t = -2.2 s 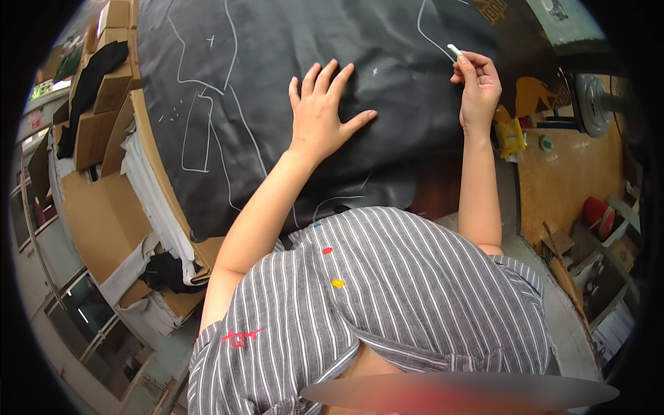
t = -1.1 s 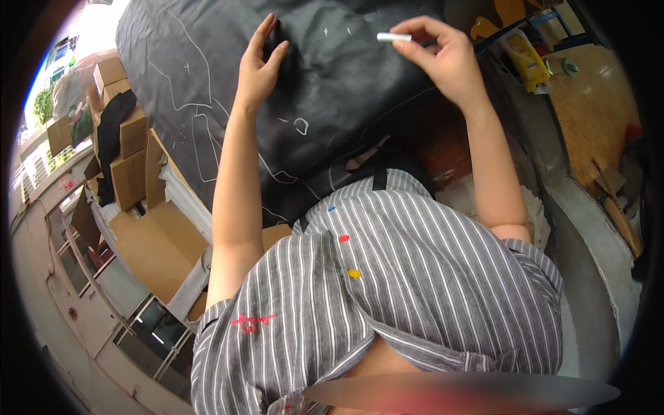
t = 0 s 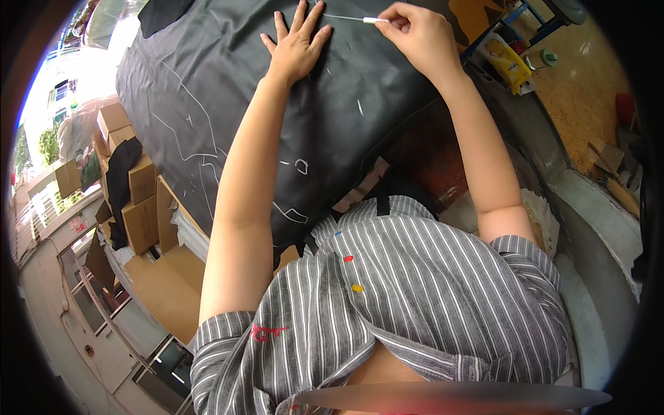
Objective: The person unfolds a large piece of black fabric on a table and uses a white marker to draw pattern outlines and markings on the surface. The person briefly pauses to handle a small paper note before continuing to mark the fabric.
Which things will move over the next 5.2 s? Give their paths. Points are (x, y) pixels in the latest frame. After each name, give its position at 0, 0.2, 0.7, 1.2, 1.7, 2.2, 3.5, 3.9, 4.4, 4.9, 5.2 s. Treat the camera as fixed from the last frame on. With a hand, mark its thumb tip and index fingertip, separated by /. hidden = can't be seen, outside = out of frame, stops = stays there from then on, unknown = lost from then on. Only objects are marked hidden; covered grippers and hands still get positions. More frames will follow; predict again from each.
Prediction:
white marker stick: (373, 20) (366, 7) (436, 83) (343, 90) (402, 59) outside (251, 129) (257, 103) (244, 86) outside outside
large black leather-like sheet: (275, 109) (275, 109) (275, 109) (275, 109) (277, 115) (263, 94) (275, 103) (269, 86) stops
left hand: (330, 31)/(321, 6) (324, 23)/(311, 0) (308, 18)/(302, 1) (192, 196)/(189, 189) (227, 262)/(235, 261) (232, 260)/(237, 261) (227, 242)/(228, 245) (229, 243)/(230, 247) (230, 245)/(230, 248) (232, 248)/(232, 251) (233, 251)/(233, 253)
right hand: (380, 23)/(386, 22) (373, 8)/(379, 9) (442, 89)/(446, 86) (354, 88)/(353, 79) (410, 54)/(410, 50) outside/(408, 3) (252, 127)/(259, 123) (257, 101)/(265, 98) (248, 88)/(255, 85) outside/(230, 3) outside

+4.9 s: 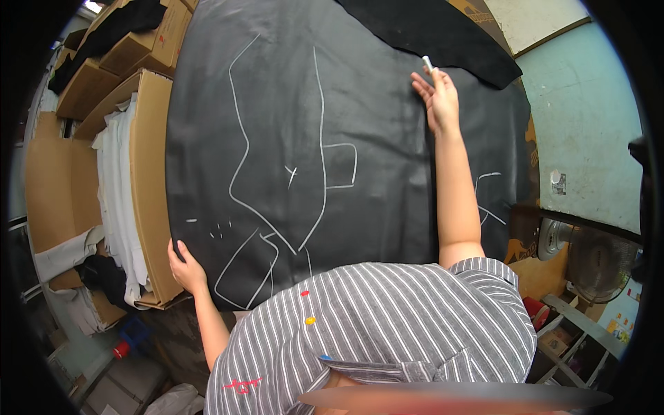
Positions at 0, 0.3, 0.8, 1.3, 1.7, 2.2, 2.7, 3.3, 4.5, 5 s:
white marker stick: (428, 64) (424, 35) (404, 40) (381, 47) (387, 64) (423, 69) (385, 84) (377, 43) (351, 62) (363, 13)
small black fabric piece: (436, 34) (429, 25) (472, 5) hidden hidden hidden hidden (509, 34) stops
right hand: (433, 70)/(425, 71) (431, 38)/(421, 39) outside (390, 46)/(389, 48) (393, 64)/(396, 67) (428, 72)/(428, 70) (390, 86)/(395, 87) (382, 44)/(386, 44) (358, 61)/(362, 63) (366, 13)/(370, 12)

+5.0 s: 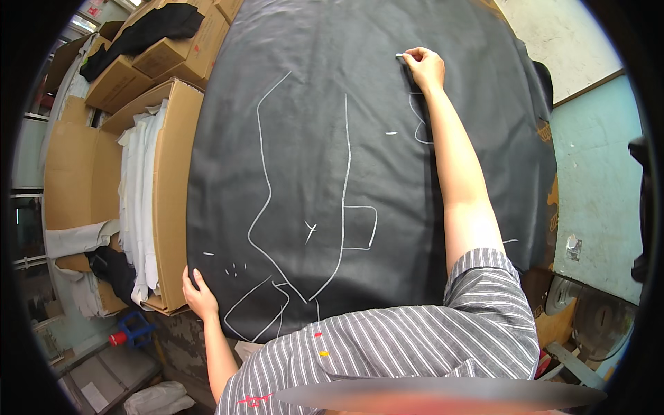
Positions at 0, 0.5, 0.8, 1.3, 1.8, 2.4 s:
white marker stick: (400, 55) (452, 96) (550, 162) (550, 182) (557, 179) (475, 223)
large black leather-like sheet: (363, 171) (363, 171) (363, 171) (379, 179) (376, 172) (357, 187)
left hand: (194, 270)/(187, 266) (191, 270)/(183, 267) (186, 265)/(178, 262) (186, 267)/(173, 262) (187, 268)/(180, 260) (190, 268)/(192, 257)
right hand: (404, 55)/(408, 55) (459, 100)/(459, 98) (551, 165)/(548, 165) (555, 187)/(550, 189) (559, 182)/(556, 184) (477, 228)/(479, 227)

